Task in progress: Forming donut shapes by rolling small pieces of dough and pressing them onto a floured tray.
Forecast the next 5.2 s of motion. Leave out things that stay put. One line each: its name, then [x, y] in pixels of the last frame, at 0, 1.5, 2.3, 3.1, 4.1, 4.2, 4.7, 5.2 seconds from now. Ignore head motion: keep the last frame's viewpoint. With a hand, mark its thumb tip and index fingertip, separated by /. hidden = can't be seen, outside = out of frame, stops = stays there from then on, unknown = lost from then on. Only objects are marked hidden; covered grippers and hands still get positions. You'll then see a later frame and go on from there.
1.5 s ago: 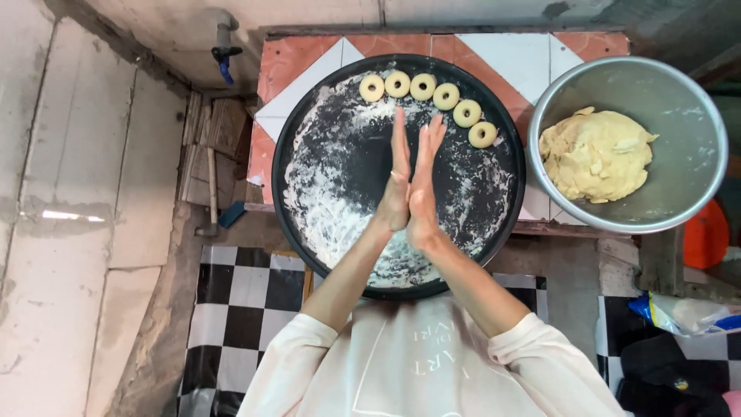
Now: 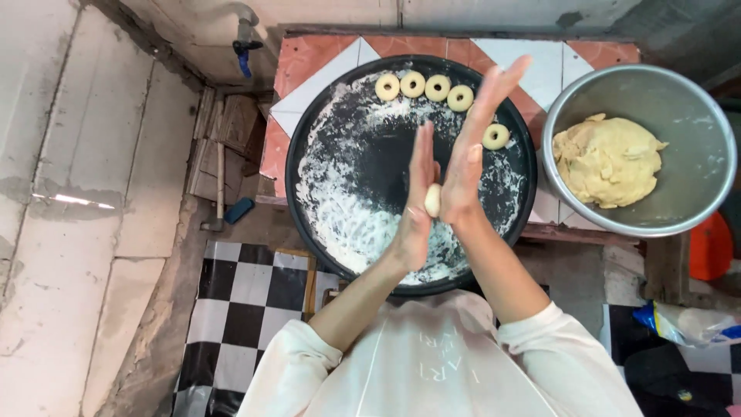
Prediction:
small piece of dough: [433, 200] hidden [434, 202] [416, 193] [420, 163] [413, 161] [425, 156] [416, 152]
left hand: [402, 207]/[417, 118] [433, 209]/[430, 111] [421, 198]/[434, 130] [407, 184]/[419, 102] [421, 153]/[433, 146] [413, 146]/[432, 145] [428, 146]/[449, 149] [415, 139]/[436, 140]
right hand: [392, 181]/[452, 95] [475, 143]/[482, 93] [419, 206]/[462, 128] [429, 207]/[447, 143] [469, 146]/[448, 131] [462, 159]/[434, 151] [428, 163]/[416, 177] [421, 166]/[413, 169]

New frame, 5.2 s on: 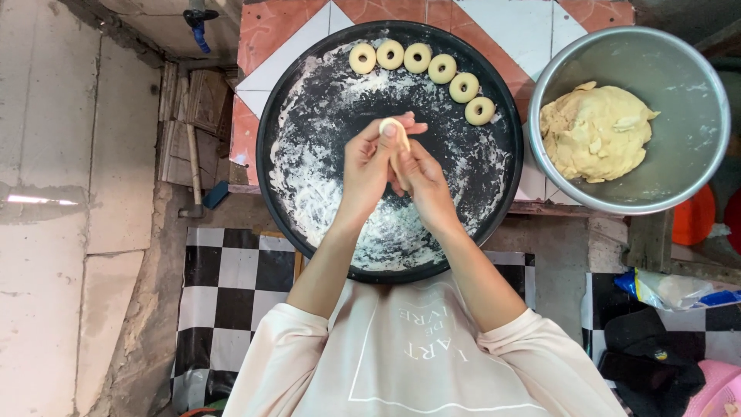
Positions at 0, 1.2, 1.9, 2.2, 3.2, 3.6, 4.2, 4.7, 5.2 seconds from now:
small piece of dough: [395, 136] [376, 146] [385, 160] [402, 168] [376, 157] [381, 172] [418, 155] [387, 192] [383, 188]
left hand: [393, 123]/[417, 123] [335, 104]/[369, 105] [355, 111]/[392, 113] [392, 139]/[423, 140] [354, 139]/[381, 147] [373, 144]/[364, 122] [351, 143]/[375, 127] [356, 135]/[367, 102] [362, 170]/[370, 97]
right hand: [402, 150]/[394, 153] [388, 181]/[401, 151] [395, 206]/[389, 196] [400, 155]/[402, 146] [423, 169]/[417, 164] [416, 171]/[410, 155] [428, 141]/[407, 145] [387, 179]/[396, 127] [407, 178]/[413, 120]

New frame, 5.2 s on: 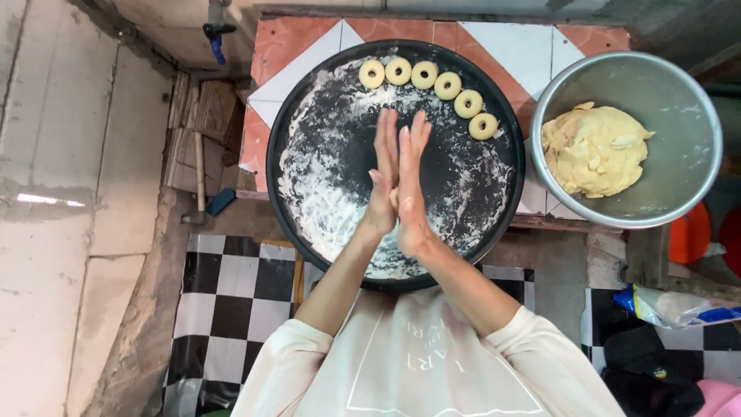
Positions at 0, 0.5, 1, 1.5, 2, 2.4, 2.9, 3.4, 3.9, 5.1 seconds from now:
small piece of dough: [395, 198] [401, 197] [393, 182] [386, 171] [381, 161] [387, 161] [417, 179] hidden hidden hidden
left hand: [378, 178]/[385, 113] [383, 174]/[378, 96] [386, 169]/[392, 108] [400, 171]/[418, 115] [381, 154]/[394, 150] [395, 156]/[398, 143] [422, 182]/[401, 123] [376, 182]/[400, 125] [365, 181]/[408, 131] [384, 166]/[393, 90]
right hand: [418, 189]/[425, 135] [407, 194]/[431, 126] [440, 143]/[455, 80] [466, 141]/[494, 84] [470, 132]/[487, 115] [438, 152]/[439, 134] [447, 139]/[442, 106] [418, 167]/[422, 107] [424, 163]/[430, 94] [412, 173]/[419, 105]

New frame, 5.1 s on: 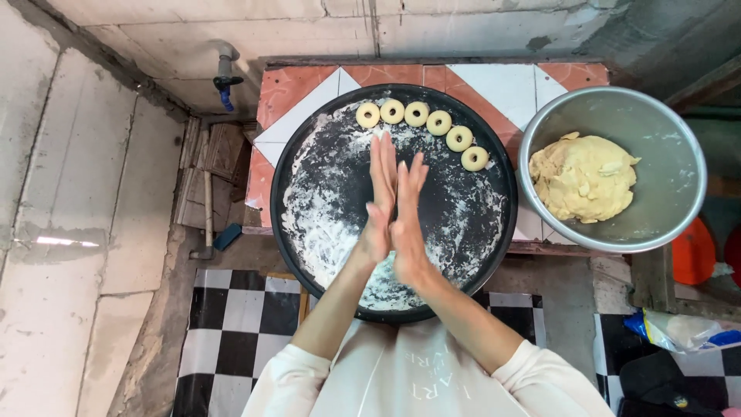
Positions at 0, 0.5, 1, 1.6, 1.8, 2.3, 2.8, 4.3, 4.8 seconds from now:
small piece of dough: hidden [396, 235] [400, 237] [405, 239] [392, 238] [387, 235] [382, 232] [385, 238] [396, 205]
left hand: [372, 207]/[380, 136] [378, 231]/[376, 140] [379, 253]/[381, 161] [373, 226]/[392, 162] [365, 206]/[381, 135] [344, 209]/[367, 142] [350, 210]/[372, 151] [366, 191]/[381, 144] [390, 193]/[402, 187]
right hand: [400, 211]/[405, 148] [413, 200]/[415, 143] [409, 197]/[408, 131] [415, 211]/[418, 135] [393, 229]/[402, 160] [373, 262]/[375, 186] [393, 199]/[393, 148] [381, 235]/[407, 179] [432, 190]/[419, 177]

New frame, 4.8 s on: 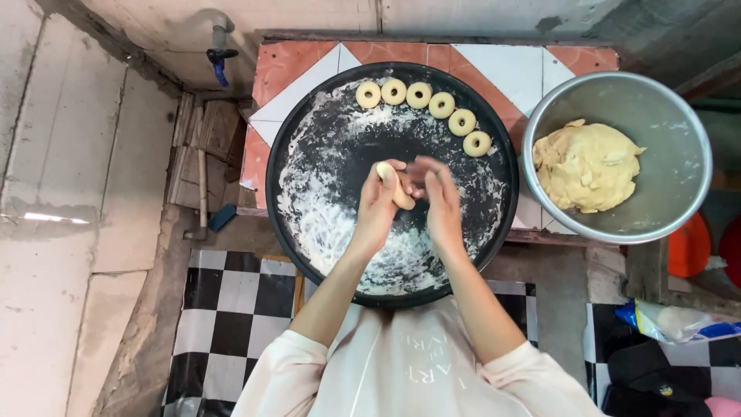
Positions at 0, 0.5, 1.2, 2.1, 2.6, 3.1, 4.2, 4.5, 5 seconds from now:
small piece of dough: [395, 186] [394, 182] [386, 182] [370, 177] [369, 177] [386, 193] [372, 190] [400, 181] [391, 190]
left hand: [388, 173]/[401, 168] [388, 161]/[414, 187] [375, 164]/[394, 171] [340, 141]/[363, 141] [329, 132]/[364, 137] [384, 178]/[398, 163] [355, 168]/[359, 158] [380, 207]/[360, 176] [310, 193]/[285, 173]
right hand: [433, 172]/[419, 158] [404, 193]/[391, 187] [395, 196]/[412, 160] [389, 207]/[397, 167] [388, 218]/[376, 202] [395, 174]/[401, 145] [387, 211]/[385, 184] [397, 188]/[396, 173] [398, 198]/[396, 178]

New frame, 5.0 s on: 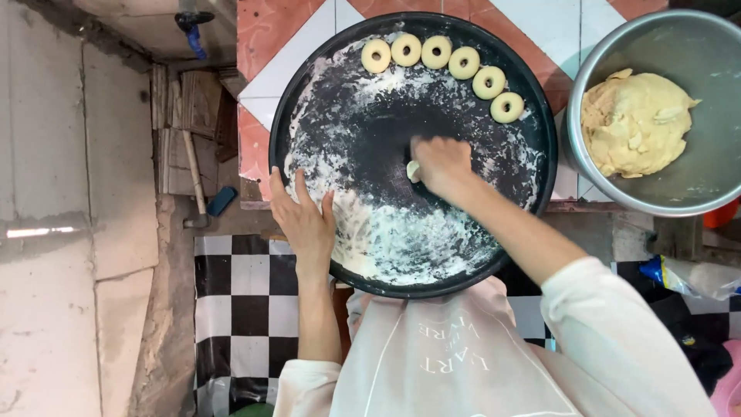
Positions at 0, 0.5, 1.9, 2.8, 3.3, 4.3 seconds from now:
small piece of dough: [415, 171] [408, 150] [416, 159] [405, 159] [401, 138] [409, 141]
left hand: [330, 189]/[300, 170] [328, 187]/[308, 172] [341, 192]/[316, 172] [347, 189]/[319, 173] [344, 192]/[323, 180] [342, 192]/[324, 180]
right hand: [423, 180]/[419, 158] [410, 147]/[415, 139] [420, 161]/[421, 139] [414, 160]/[421, 151] [402, 146]/[402, 134] [418, 152]/[412, 143]

